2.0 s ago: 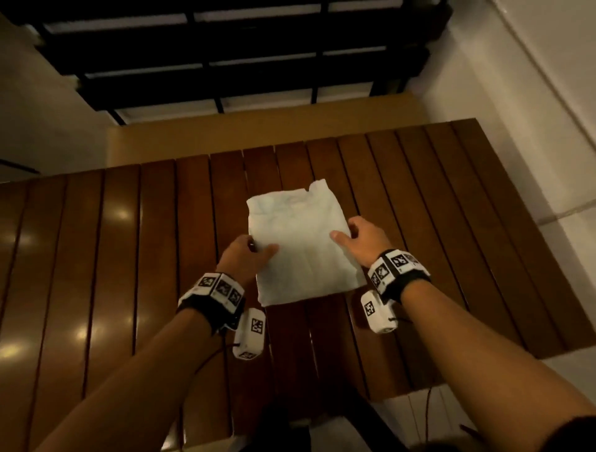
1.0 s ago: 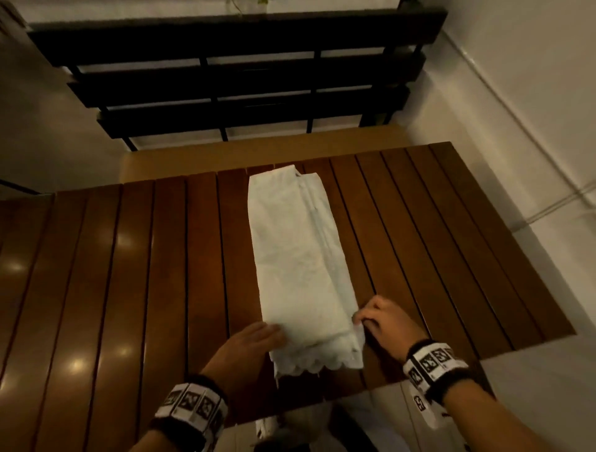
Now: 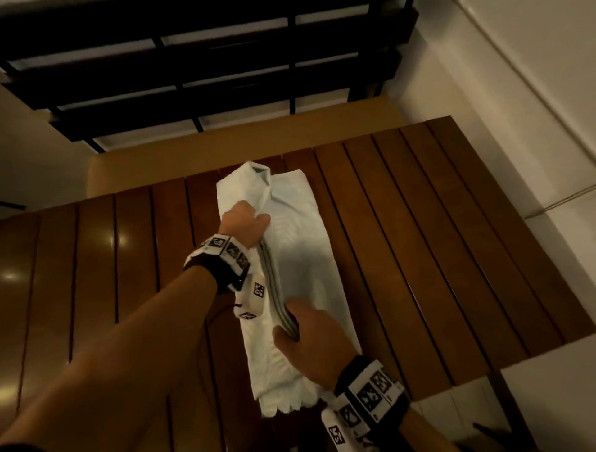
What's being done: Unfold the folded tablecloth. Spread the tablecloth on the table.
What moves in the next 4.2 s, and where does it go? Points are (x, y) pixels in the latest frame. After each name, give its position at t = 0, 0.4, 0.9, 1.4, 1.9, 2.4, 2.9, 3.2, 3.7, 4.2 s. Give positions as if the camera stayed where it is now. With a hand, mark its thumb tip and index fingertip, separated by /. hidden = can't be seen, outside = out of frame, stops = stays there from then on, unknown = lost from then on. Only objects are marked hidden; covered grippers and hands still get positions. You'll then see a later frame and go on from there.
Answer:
pale blue leaf-patterned tablecloth: (287, 284) (235, 298) (253, 296) (306, 297) (304, 275) (290, 287) (254, 290) (280, 286) (286, 197) (284, 207)
left hand: (264, 215)/(251, 216) (146, 254)/(135, 245) (261, 246)/(240, 242) (357, 193)/(343, 195) (257, 311)/(265, 305) (166, 382)/(181, 368) (220, 325)/(234, 299) (221, 276)/(223, 264) (203, 148)/(190, 131) (203, 167)/(200, 160)
right hand: (272, 328)/(280, 322) (151, 379)/(172, 372) (262, 325)/(278, 305) (399, 265)/(395, 258) (426, 279)/(434, 262) (334, 350)/(333, 326) (235, 341)/(257, 291) (346, 285)/(348, 268) (331, 116)/(335, 94) (316, 125)/(321, 125)

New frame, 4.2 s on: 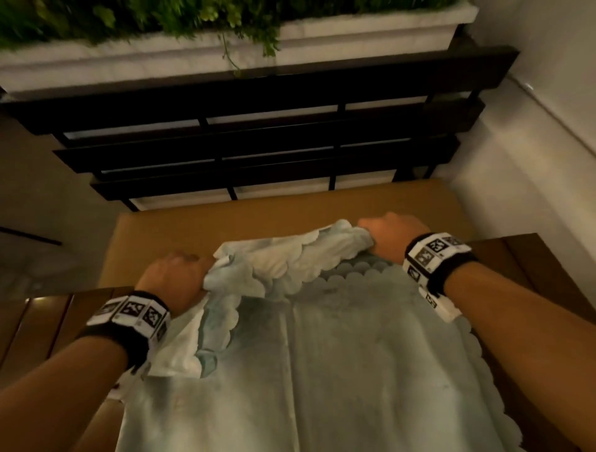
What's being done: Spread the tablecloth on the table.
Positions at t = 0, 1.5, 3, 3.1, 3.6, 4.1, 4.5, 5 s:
pale blue leaf-patterned tablecloth: (307, 349) (309, 421) outside outside (287, 445) outside outside outside
left hand: (214, 282)/(212, 268) outside outside outside outside (392, 419)/(396, 391) (215, 360)/(202, 334) outside
right hand: (361, 240)/(367, 240) outside outside outside outside outside outside outside

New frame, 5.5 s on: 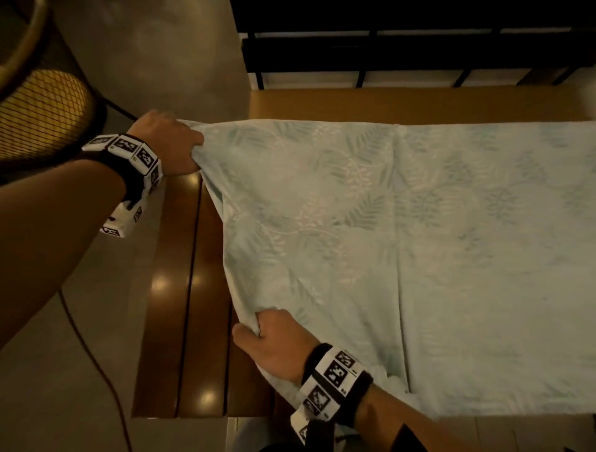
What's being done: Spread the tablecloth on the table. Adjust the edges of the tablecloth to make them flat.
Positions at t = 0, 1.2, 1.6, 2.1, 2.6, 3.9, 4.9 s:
pale blue leaf-patterned tablecloth: (405, 261) (327, 266) (356, 263) (381, 273) (339, 267) (247, 197) (220, 242)
left hand: (210, 163)/(197, 152) (125, 240)/(133, 230) (161, 316)/(148, 307) (133, 392)/(132, 401) (137, 274)/(133, 284) (162, 147)/(158, 144) (137, 259)/(142, 263)
right hand: (235, 327)/(257, 352) (147, 365)/(153, 365) (378, 343)/(387, 331) (389, 369)/(402, 366) (373, 228)/(377, 227) (152, 139)/(171, 130) (167, 171)/(166, 155)

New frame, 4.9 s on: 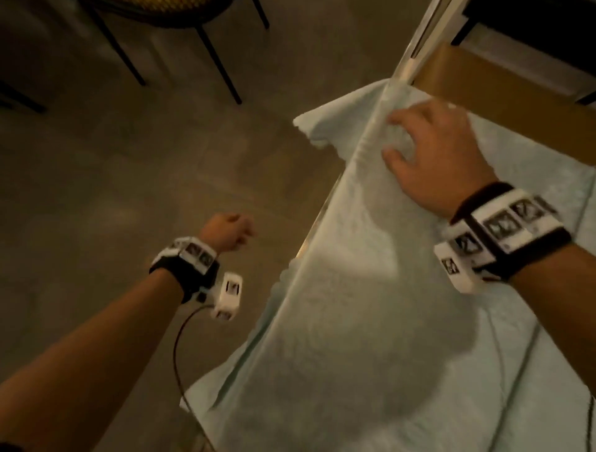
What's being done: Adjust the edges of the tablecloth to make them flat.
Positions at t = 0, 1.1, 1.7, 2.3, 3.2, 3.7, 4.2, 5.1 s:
pale blue leaf-patterned tablecloth: (419, 298) (374, 347) (454, 292) (454, 292) outside outside outside outside
left hand: (248, 219)/(254, 227) (147, 387)/(156, 387) (162, 383)/(167, 391) (373, 382)/(380, 388) outside/(582, 212) outside outside outside
right hand: (387, 151)/(390, 122) outside outside outside outside outside outside outside

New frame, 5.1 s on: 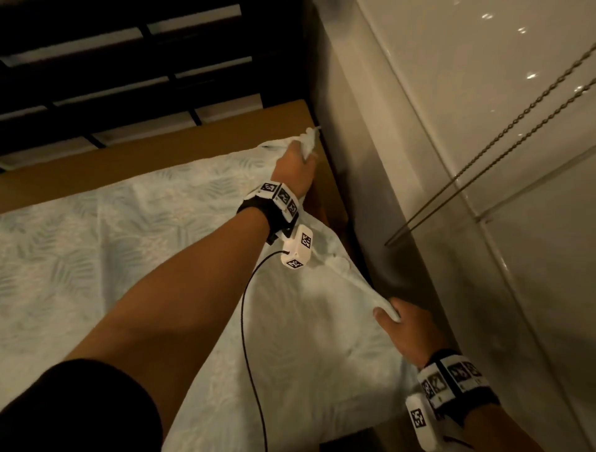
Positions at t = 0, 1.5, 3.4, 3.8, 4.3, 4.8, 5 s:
pale blue leaf-patterned tablecloth: (228, 308) (73, 369) (166, 322) (225, 313) (244, 267) (129, 321) (80, 345)
left hand: (314, 152)/(306, 152) outside (276, 397)/(280, 373) (337, 259)/(349, 248) (382, 264)/(380, 266) outside/(186, 425) outside
right hand: (376, 311)/(380, 320) (328, 428)/(346, 416) (356, 347)/(368, 346) (372, 367)/(380, 376) (419, 370)/(421, 378) outside/(281, 432) outside

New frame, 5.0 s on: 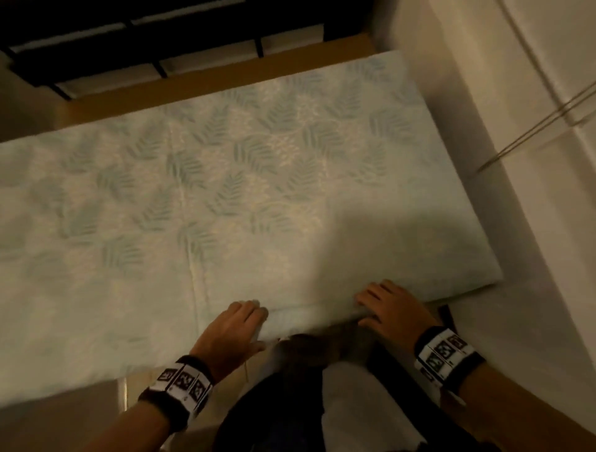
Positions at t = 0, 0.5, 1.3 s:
pale blue leaf-patterned tablecloth: (233, 214) (193, 233) (94, 260)
left hand: (266, 349)/(261, 324) (255, 350)/(256, 340) (24, 411)/(18, 409)
right hand: (362, 325)/(361, 304) (360, 321)/(366, 313) (144, 390)/(132, 375)

